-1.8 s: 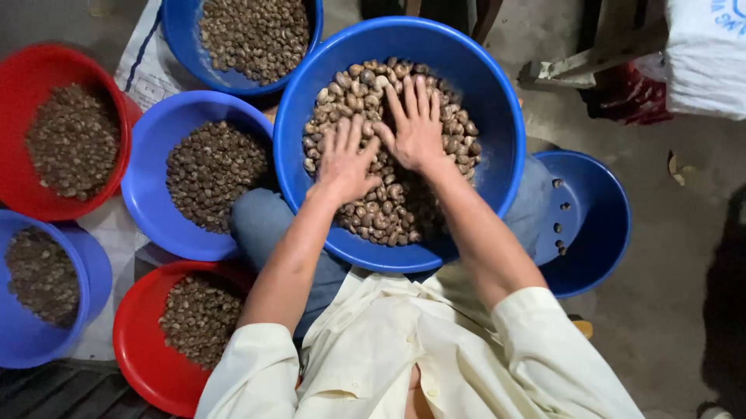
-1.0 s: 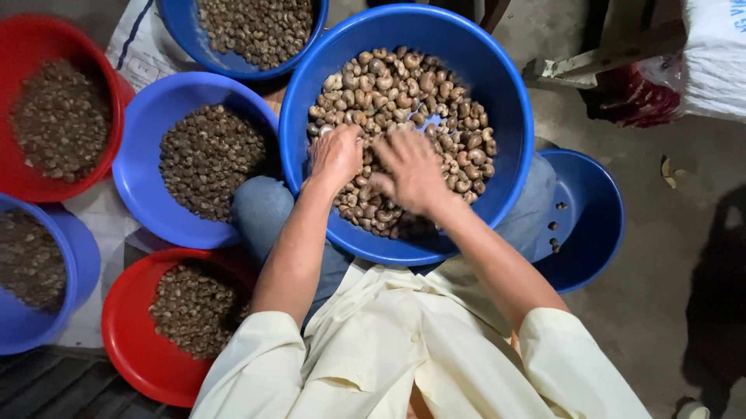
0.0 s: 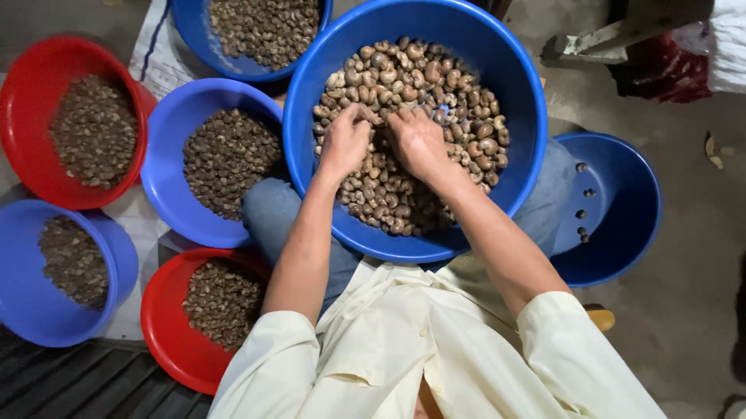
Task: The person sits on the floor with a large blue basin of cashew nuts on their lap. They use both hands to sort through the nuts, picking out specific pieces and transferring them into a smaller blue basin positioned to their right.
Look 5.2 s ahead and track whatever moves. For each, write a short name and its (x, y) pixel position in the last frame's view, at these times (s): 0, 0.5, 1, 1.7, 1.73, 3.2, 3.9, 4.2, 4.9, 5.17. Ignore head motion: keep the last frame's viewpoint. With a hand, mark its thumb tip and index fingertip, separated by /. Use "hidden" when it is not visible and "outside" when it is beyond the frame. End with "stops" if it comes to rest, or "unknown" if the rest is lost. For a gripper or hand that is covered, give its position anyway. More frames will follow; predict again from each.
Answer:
left hand: (367, 129)/(374, 122) (383, 139)/(381, 129) (355, 120)/(354, 123) (379, 126)/(371, 125) (373, 122)/(371, 124) (351, 99)/(353, 110) (355, 118)/(351, 114) (334, 108)/(337, 107) (347, 101)/(346, 83) (356, 97)/(358, 66)
right hand: (386, 129)/(394, 127) (431, 146)/(445, 131) (380, 120)/(383, 118) (408, 122)/(407, 112) (416, 122)/(414, 110) (398, 121)/(399, 117) (373, 118)/(374, 112) (389, 129)/(393, 127) (410, 86)/(419, 62) (451, 80)/(443, 84)

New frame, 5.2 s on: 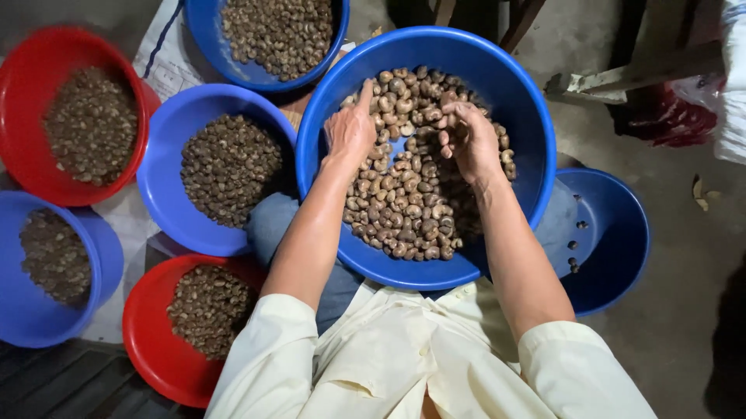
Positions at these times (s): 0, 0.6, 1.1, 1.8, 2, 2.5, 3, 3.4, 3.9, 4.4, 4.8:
handful of cashew nuts: (455, 130) hidden hidden hidden hidden hidden hidden hidden (474, 123) (480, 122) (485, 122)
left hand: (366, 113)/(368, 84) (377, 109)/(374, 97) (383, 123)/(377, 107) (398, 124)/(391, 117) (383, 100)/(386, 94) (358, 69)/(370, 83) (370, 78)/(372, 82) (382, 75)/(380, 94) (395, 89)/(391, 102) (397, 99)/(395, 100) (397, 121)/(397, 113)
right hand: (460, 104)/(451, 108) (400, 79)/(405, 72) (416, 118)/(418, 111) (422, 137)/(430, 134) (432, 121)/(435, 118) (411, 89)/(418, 72) (420, 84)/(427, 79) (418, 96)/(424, 82) (477, 97)/(470, 105) (441, 106)/(444, 103) (516, 91)/(483, 88)

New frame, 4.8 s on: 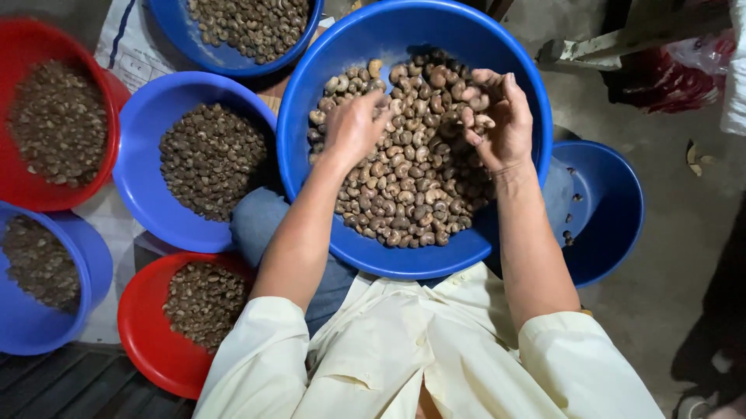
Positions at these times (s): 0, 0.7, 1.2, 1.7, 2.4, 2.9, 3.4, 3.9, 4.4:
handful of cashew nuts: (481, 112) hidden hidden (473, 202) (586, 245) (572, 230) stops
left hand: (387, 110)/(387, 100) (358, 129)/(351, 112) (400, 175)/(394, 182) (475, 239)/(469, 211) (436, 274)/(435, 258) (333, 198)/(328, 185) (330, 194)/(325, 176) (341, 146)/(340, 136) (366, 163)/(364, 172)
right hand: (514, 76)/(478, 73) (425, 142)/(422, 157) (439, 194)/(435, 209) (494, 170)/(460, 176) (620, 221)/(615, 224) (436, 168)/(437, 140) (380, 157)/(389, 110) (406, 183)/(423, 140) (404, 176)/(417, 142)

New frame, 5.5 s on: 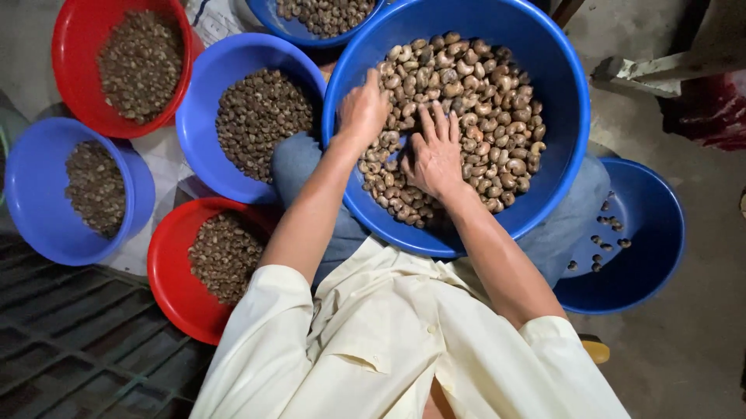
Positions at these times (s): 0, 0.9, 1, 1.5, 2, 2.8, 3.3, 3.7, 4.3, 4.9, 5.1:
handful of cashew nuts: hidden hidden hidden hidden (362, 101) hidden hidden hidden (383, 83) hidden hidden
left hand: (383, 95)/(377, 78) (377, 79)/(381, 78) (384, 91)/(380, 77) (385, 85)/(375, 61) (360, 64)/(371, 77) (395, 97)/(389, 85) (386, 83)/(383, 85) (390, 81)/(386, 85) (384, 43)/(393, 56) (396, 102)/(397, 90) (409, 95)/(407, 92)
right hand: (407, 158)/(419, 148) (401, 111)/(400, 104) (405, 109)/(405, 101) (443, 97)/(445, 97) (407, 96)/(404, 105) (432, 102)/(425, 106) (426, 106)/(419, 102) (416, 109)/(419, 114) (419, 87)/(421, 88) (431, 127)/(444, 114) (432, 103)/(432, 80)

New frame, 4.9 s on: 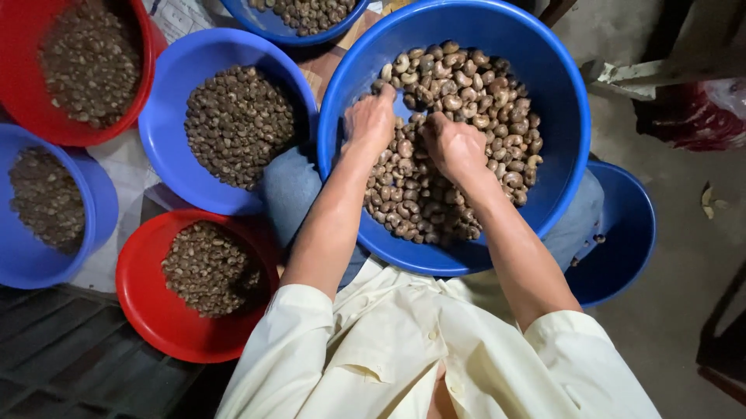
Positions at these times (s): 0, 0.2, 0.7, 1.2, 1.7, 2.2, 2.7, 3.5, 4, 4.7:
handful of cashew nuts: hidden hidden hidden hidden hidden hidden (494, 123) hidden hidden (449, 170)
left hand: (388, 110)/(389, 98) (401, 104)/(398, 100) (396, 90)/(400, 90) (397, 131)/(409, 124) (402, 92)/(407, 57) (395, 103)/(393, 92) (421, 112)/(424, 95) (420, 93)/(422, 80) (402, 105)/(401, 107) (464, 139)/(461, 141)
right hand: (425, 137)/(437, 123) (426, 113)/(426, 89) (470, 161)/(474, 134) (439, 83)/(437, 55) (431, 152)/(432, 143) (411, 84)/(422, 78) (507, 96)/(492, 106) (467, 135)/(469, 139) (473, 132)/(470, 139) (468, 133)/(436, 136)

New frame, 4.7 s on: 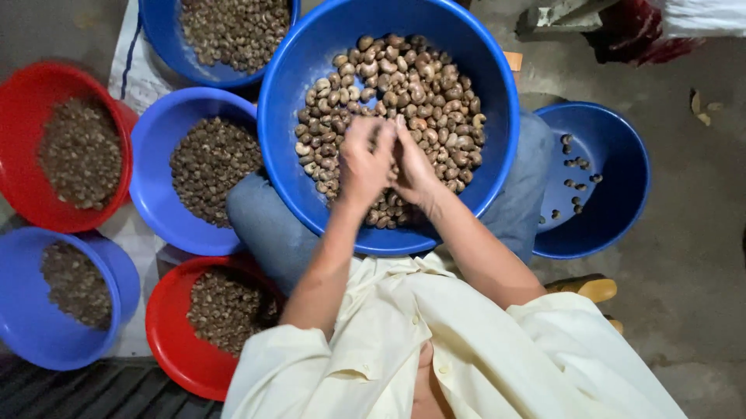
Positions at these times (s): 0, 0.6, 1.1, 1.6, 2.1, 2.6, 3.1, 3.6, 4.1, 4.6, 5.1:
handful of cashew nuts: (390, 157) (570, 134) (573, 199) (561, 203) (541, 210) stops
left hand: (389, 124)/(389, 127) (462, 137)/(458, 102) (368, 119)/(362, 88) (342, 127)/(347, 122) (341, 137)/(344, 135) (336, 125)/(340, 123) (341, 126)/(332, 113) (300, 119)/(299, 102) (340, 129)/(329, 107) (300, 106)/(314, 104) (344, 121)/(345, 115)
right hand: (398, 118)/(377, 129) (622, 102)/(568, 103) (606, 180)/(588, 182) (532, 84)/(533, 65) (404, 140)/(411, 133) (378, 118)/(384, 127) (365, 119)/(357, 106) (373, 97)/(382, 97) (362, 163)/(360, 139) (364, 139)/(364, 127) (402, 128)/(408, 106)

